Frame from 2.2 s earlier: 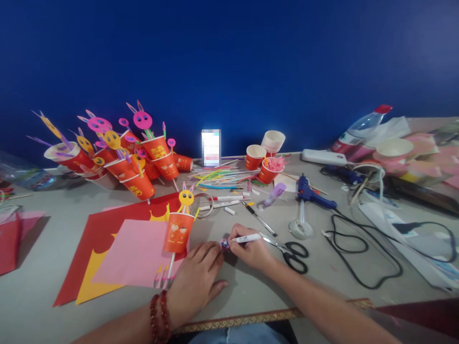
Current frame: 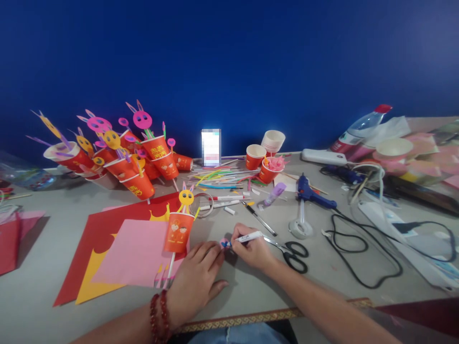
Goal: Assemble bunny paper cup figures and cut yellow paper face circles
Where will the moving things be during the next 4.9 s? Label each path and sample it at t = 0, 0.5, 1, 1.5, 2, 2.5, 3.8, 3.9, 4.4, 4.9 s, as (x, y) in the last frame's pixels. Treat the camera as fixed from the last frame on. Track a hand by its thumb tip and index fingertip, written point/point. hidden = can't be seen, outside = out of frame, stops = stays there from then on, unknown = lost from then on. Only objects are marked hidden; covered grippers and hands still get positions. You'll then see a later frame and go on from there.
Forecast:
white marker with blue tip: (247, 238) (248, 237) (257, 229) (261, 233) (260, 235) stops
left hand: (229, 283)/(227, 252) (229, 283)/(227, 252) (227, 281)/(227, 252) (235, 274)/(235, 249) (236, 268)/(238, 250) stops
right hand: (235, 240)/(235, 246) (235, 239)/(236, 245) (242, 229)/(244, 234) (248, 237)/(251, 243) (246, 237)/(247, 243) (245, 238)/(245, 243) (247, 237)/(248, 242) (247, 237)/(248, 242) (248, 235)/(250, 241) (245, 239)/(246, 244)

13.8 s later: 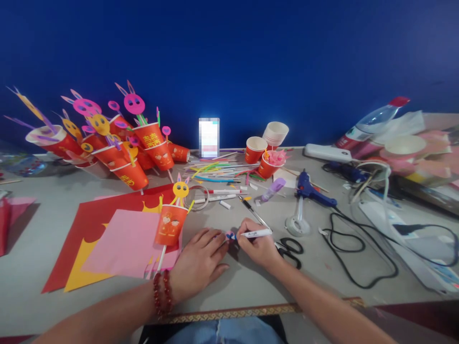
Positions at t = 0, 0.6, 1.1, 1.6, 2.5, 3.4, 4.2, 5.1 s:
white marker with blue tip: (254, 234) (254, 233) (257, 232) (257, 231) (256, 232) (256, 233) (260, 229) (266, 233)
left hand: (229, 266)/(230, 245) (229, 266)/(230, 245) (229, 266)/(231, 245) (228, 266)/(231, 244) (228, 266)/(231, 245) (229, 266)/(230, 245) (228, 267)/(232, 243) (192, 246)/(182, 267)
right hand: (240, 235)/(242, 241) (241, 235)/(242, 240) (243, 232)/(244, 238) (243, 231)/(244, 237) (242, 233)/(244, 239) (242, 234)/(243, 239) (244, 224)/(245, 228) (252, 226)/(247, 223)

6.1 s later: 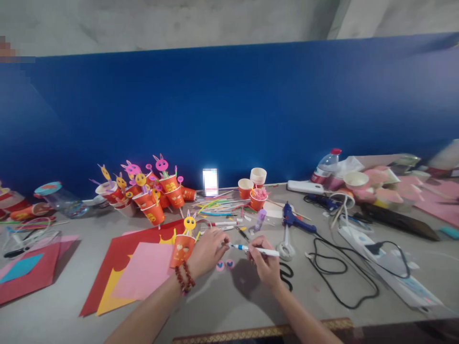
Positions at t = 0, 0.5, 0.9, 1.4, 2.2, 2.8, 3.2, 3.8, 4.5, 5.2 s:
white marker with blue tip: (257, 250) (250, 249) (247, 246) (241, 238) (234, 249) (237, 263) (230, 240) stops
white marker cap: (229, 245) (226, 251) (224, 252) (220, 245) (221, 249) (224, 262) (219, 254) (212, 243) stops
left hand: (228, 243)/(229, 244) (229, 250)/(229, 254) (227, 250)/(228, 257) (223, 244)/(223, 245) (220, 248)/(221, 251) (224, 262)/(222, 266) (214, 241)/(218, 244) (221, 272)/(224, 266) (225, 270)/(228, 263) (227, 270)/(232, 271)
right hand: (251, 244)/(251, 252) (242, 242)/(244, 253) (239, 240)/(242, 251) (236, 235)/(235, 239) (242, 251)/(239, 250) (238, 262)/(244, 267) (246, 247)/(241, 237) (237, 266)/(231, 264) (239, 267)/(233, 264) (229, 270)/(229, 257)

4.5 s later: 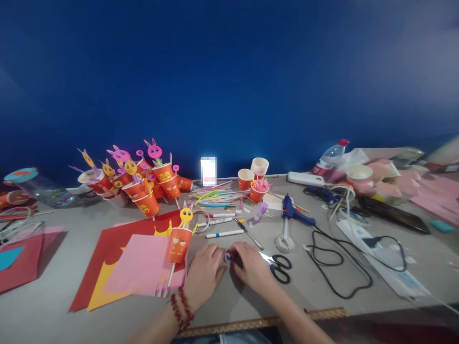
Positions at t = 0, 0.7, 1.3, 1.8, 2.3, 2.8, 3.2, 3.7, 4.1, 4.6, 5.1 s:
left hand: (224, 264)/(226, 257) (226, 265)/(232, 266) (225, 263)/(223, 260) (218, 262)/(220, 255) (214, 260)/(218, 257) (215, 260)/(219, 256) (213, 264)/(220, 259) (214, 257)/(217, 255) (210, 262)/(213, 260) (210, 263)/(214, 260) (209, 263)/(210, 270)
right hand: (238, 261)/(232, 258) (228, 266)/(229, 251) (232, 255)/(235, 262) (236, 252)/(239, 258) (227, 256)/(222, 255) (227, 259)/(222, 257) (224, 261)/(219, 257) (222, 255)/(219, 255) (221, 256)/(214, 259) (222, 254)/(217, 255) (225, 223)/(222, 226)

